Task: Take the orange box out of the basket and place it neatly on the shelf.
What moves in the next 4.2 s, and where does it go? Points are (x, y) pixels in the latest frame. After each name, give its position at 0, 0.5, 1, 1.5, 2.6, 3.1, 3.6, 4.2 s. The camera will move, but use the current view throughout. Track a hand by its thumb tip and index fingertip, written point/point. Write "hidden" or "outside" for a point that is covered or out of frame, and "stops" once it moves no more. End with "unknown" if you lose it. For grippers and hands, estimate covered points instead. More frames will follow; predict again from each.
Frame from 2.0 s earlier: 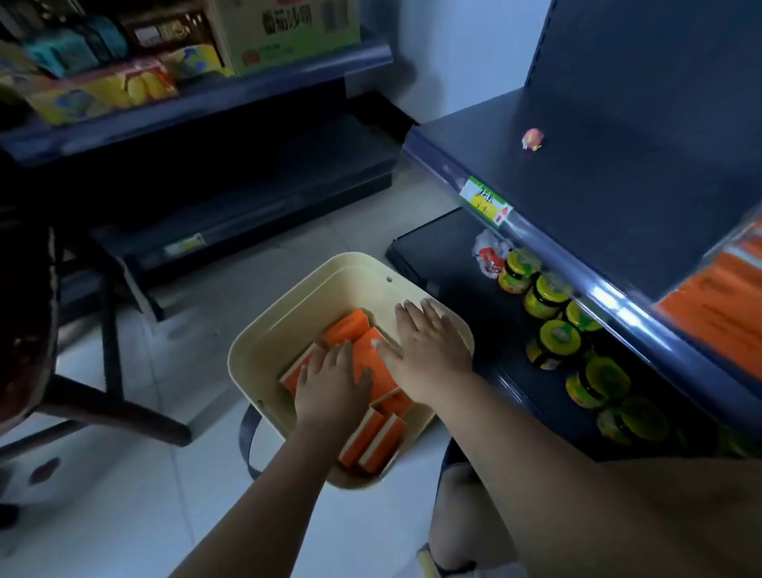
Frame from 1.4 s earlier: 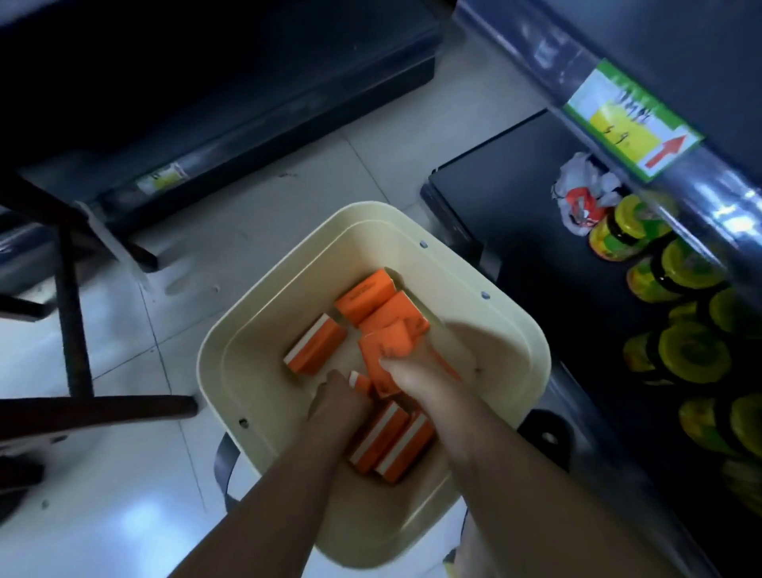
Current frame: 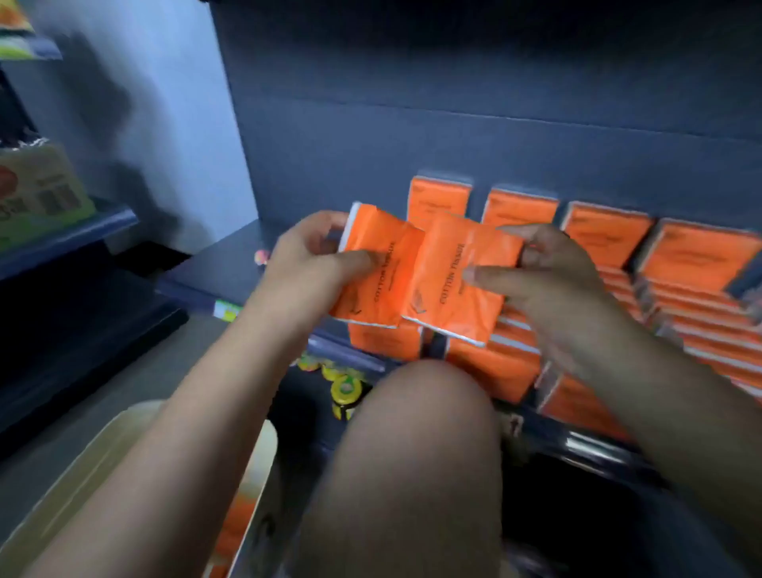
orange tissue pack: (461, 279) outside outside outside outside stops
orange tissue pack: (376, 267) (751, 245) (747, 249) (752, 259) outside outside (755, 267) outside
left hand: (380, 263)/(373, 237) (741, 237)/(730, 217) (715, 250)/(716, 222) (723, 258)/(716, 228) (729, 273)/(709, 250) (720, 273)/(759, 260) (726, 273)/(717, 246) (721, 280)/(747, 264)
right hand: (462, 284)/(484, 245) outside outside outside outside outside/(759, 291) (760, 301)/outside (760, 304)/outside

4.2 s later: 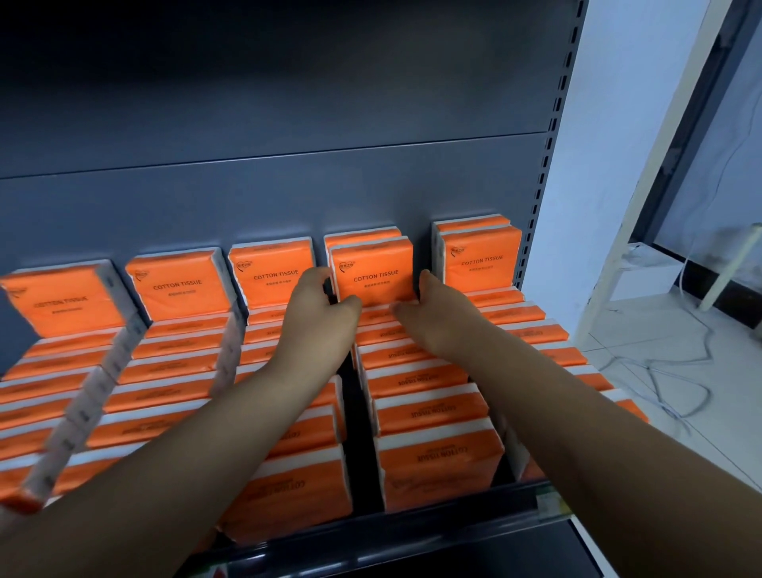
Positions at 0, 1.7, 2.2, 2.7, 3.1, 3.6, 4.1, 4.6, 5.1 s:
orange tissue pack: hidden outside outside outside outside hidden outside (131, 292) (118, 296)
orange tissue pack: hidden outside outside outside outside hidden outside (241, 307) (250, 284)
left hand: (350, 298)/(350, 279) outside outside outside outside unknown
right hand: (399, 302)/(410, 300) outside unknown

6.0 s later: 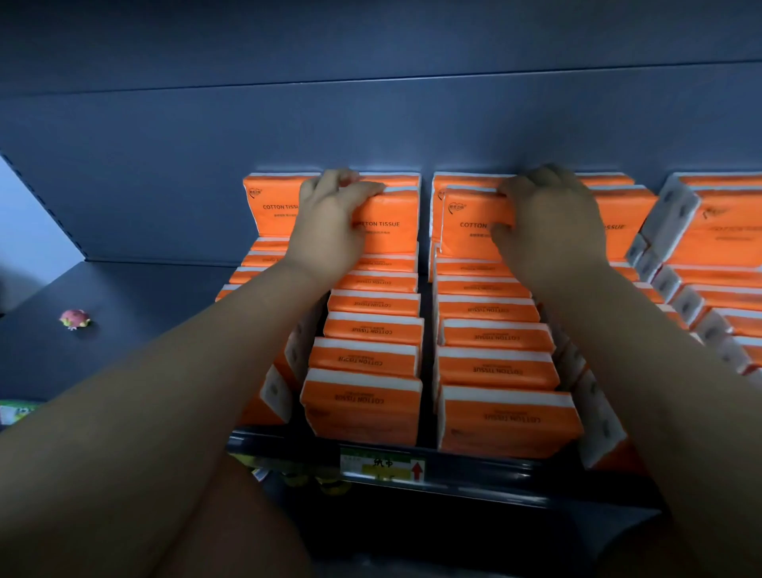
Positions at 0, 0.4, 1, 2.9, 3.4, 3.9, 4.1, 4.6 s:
orange tissue pack: hidden hidden hidden hidden hidden outside (167, 552) (220, 356)
left hand: (344, 230)/(376, 188) (341, 227)/(361, 189) (391, 215)/(340, 173) outside outside outside outside outside
right hand: (512, 228)/(516, 203) (497, 217)/(500, 188) (417, 229)/(439, 193) unknown

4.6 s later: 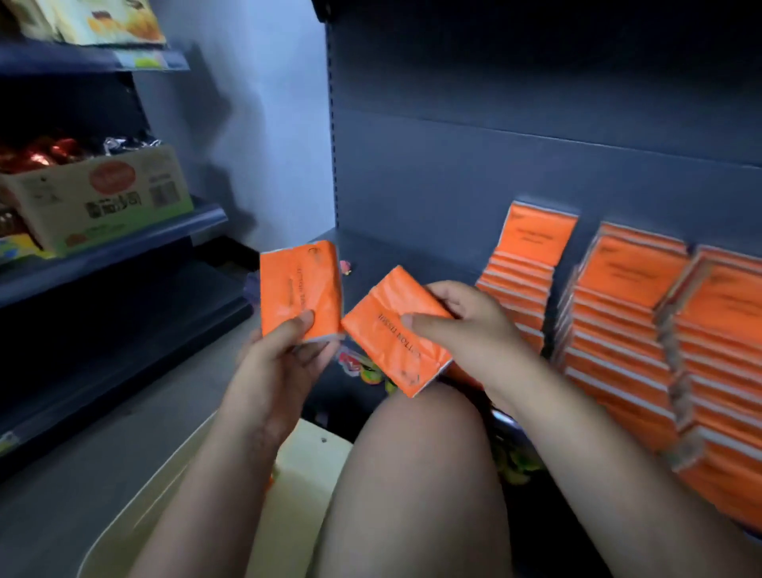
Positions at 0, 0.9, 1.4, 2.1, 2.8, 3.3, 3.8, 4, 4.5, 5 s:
orange tissue pack: (300, 292) (496, 240) (509, 222) (526, 239) (532, 239) (555, 220) stops
orange tissue pack: (401, 330) (659, 288) (674, 278) (638, 271) (594, 273) (582, 254) (551, 243) (544, 251) (531, 250) (531, 250)
left hand: (314, 320)/(314, 308) (490, 235)/(492, 239) (506, 233)/(493, 220) (509, 243)/(505, 235) (512, 248)/(503, 244) (532, 220)/(532, 239) (525, 229)/(528, 224) (522, 235)/(525, 233) (533, 237)/(510, 223) (384, 346)/(346, 306)
right hand: (404, 322)/(407, 305) (678, 294)/(710, 270) (688, 303)/(693, 284) (644, 294)/(681, 279) (611, 289)/(632, 272) (603, 265)/(633, 251) (566, 286)/(593, 248) (557, 289)/(570, 255) (575, 274)/(575, 257) (444, 342)/(444, 284)

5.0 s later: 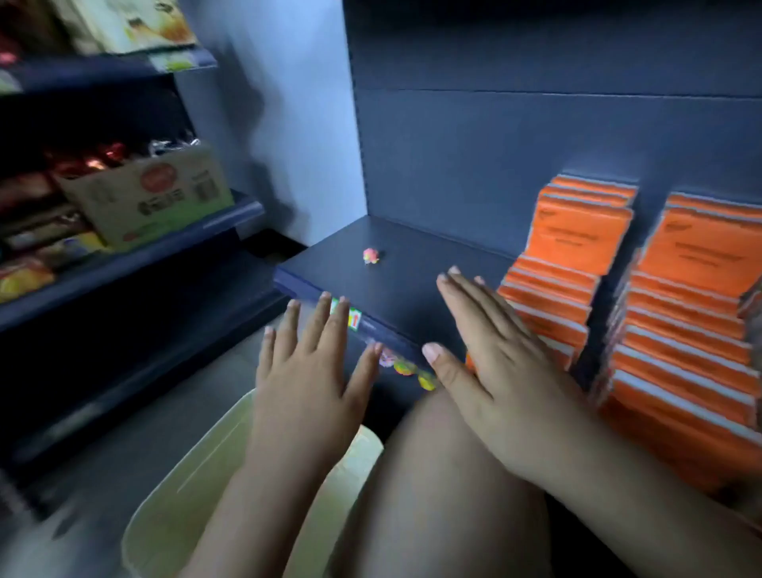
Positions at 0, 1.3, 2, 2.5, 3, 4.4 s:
orange tissue pack: hidden (233, 522) (237, 515) (256, 442) (539, 322) (723, 267)
orange tissue pack: hidden (254, 466) (240, 459) (263, 393) (706, 314) outside
left hand: (373, 346)/(340, 303) (233, 539)/(211, 529) (227, 516)/(219, 517) (244, 430)/(240, 438) (532, 320)/(529, 308) (702, 243)/(719, 222)
right hand: (431, 344)/(440, 277) (285, 478)/(259, 463) (245, 468)/(252, 452) (280, 395)/(291, 375) (706, 327)/(698, 318) outside

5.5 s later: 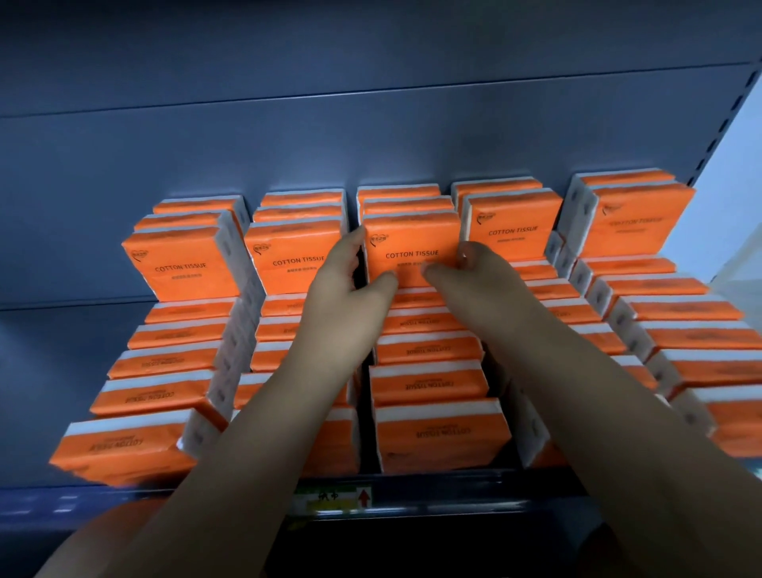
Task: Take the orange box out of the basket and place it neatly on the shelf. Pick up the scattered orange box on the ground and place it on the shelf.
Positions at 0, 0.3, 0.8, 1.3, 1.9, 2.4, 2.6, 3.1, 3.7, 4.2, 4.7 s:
left hand: (391, 274)/(383, 231) (400, 272)/(380, 230) (527, 317)/(477, 251) outside outside outside outside outside outside unknown
right hand: (431, 257)/(435, 262) (460, 251)/(479, 279) (590, 314)/(618, 261) unknown

